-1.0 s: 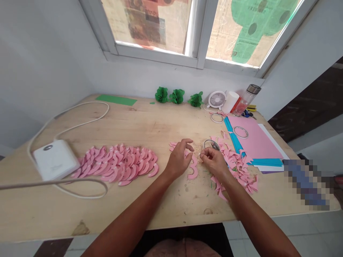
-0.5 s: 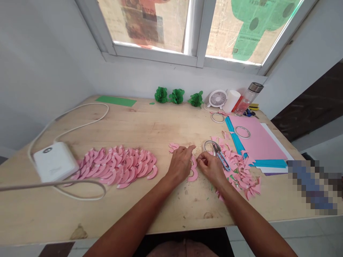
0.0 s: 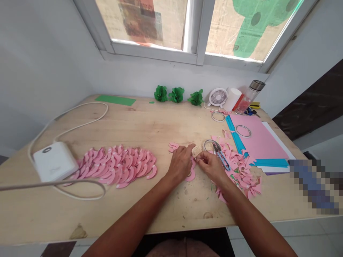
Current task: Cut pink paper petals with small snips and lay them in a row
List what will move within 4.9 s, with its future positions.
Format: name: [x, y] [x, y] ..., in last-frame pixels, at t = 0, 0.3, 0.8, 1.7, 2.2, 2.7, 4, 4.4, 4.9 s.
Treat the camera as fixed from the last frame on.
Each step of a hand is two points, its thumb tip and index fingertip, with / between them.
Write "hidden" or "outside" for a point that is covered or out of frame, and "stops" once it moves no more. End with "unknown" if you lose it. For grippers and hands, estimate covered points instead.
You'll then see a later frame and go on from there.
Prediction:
left hand: [187, 161]/[195, 147] [188, 160]/[195, 147] [191, 159]/[195, 144] [196, 156]/[192, 142] [194, 157]/[193, 143] [194, 159]/[195, 145] [192, 159]/[195, 146] [194, 158]/[193, 144] [197, 160]/[194, 144]

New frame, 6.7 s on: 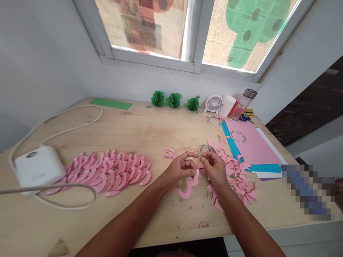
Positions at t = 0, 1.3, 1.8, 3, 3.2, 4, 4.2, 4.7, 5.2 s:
pink scalloped paper petal piece: [190, 184] [190, 179] [189, 181] [193, 167] [196, 163] [191, 159] [193, 159] stops
left hand: [198, 174]/[199, 157] [192, 163]/[195, 164] [191, 165]/[192, 167] [190, 158]/[189, 150] [191, 160]/[187, 149] [189, 160]/[185, 147] [190, 162]/[187, 148] stops
right hand: [201, 158]/[201, 158] [196, 163]/[196, 163] [196, 164]/[195, 165] [195, 163]/[199, 150] [198, 161]/[202, 149] [195, 163]/[195, 163] [195, 163]/[194, 165] stops

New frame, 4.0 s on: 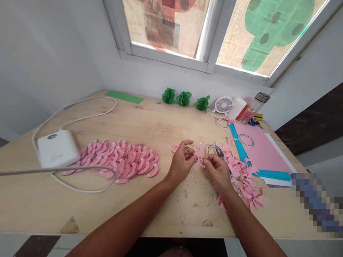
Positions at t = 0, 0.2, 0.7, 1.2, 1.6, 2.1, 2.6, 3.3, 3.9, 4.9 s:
left hand: [198, 157]/[194, 144] [199, 159]/[197, 145] [200, 160]/[198, 146] [200, 161]/[198, 146] [200, 160]/[197, 148] [200, 159]/[197, 147] [201, 161]/[199, 148] [202, 161]/[200, 148] [200, 161]/[199, 150] [200, 159]/[197, 148]

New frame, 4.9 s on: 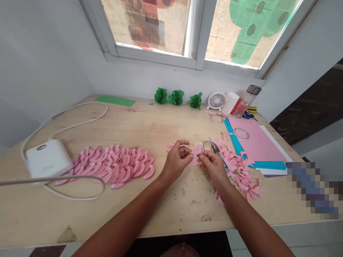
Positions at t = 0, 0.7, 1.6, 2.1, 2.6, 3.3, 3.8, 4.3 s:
pink scalloped paper petal piece: [196, 154] [197, 156] [199, 165] [198, 165] [196, 161] [192, 149] [200, 145] [200, 147]
left hand: [194, 156]/[190, 145] [196, 158]/[192, 146] [197, 166]/[203, 157] [196, 165]/[201, 156] [193, 159]/[194, 149] [190, 151]/[186, 142] [195, 156]/[196, 158] [196, 158]/[199, 159]

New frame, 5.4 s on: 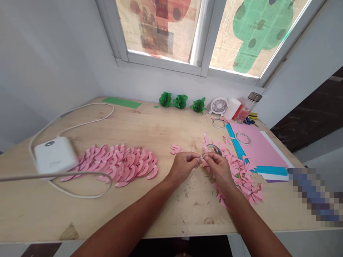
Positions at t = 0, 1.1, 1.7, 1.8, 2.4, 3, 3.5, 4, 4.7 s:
pink scalloped paper petal piece: [205, 150] [205, 149] [205, 149] [204, 149] [205, 147] [206, 149] [208, 151] [208, 150] [194, 153]
left hand: [202, 160]/[204, 161] [201, 161]/[205, 160] [200, 160]/[203, 161] [200, 160]/[202, 161] [198, 157]/[200, 159] [202, 159]/[203, 160] [202, 159]/[202, 161] [201, 158]/[200, 157] [199, 156]/[198, 146]
right hand: [204, 156]/[202, 158] [204, 156]/[202, 158] [203, 157]/[201, 158] [203, 157]/[201, 158] [209, 154]/[207, 152] [205, 157]/[204, 159] [204, 158]/[204, 162] [206, 156]/[208, 163] [200, 162]/[200, 170]

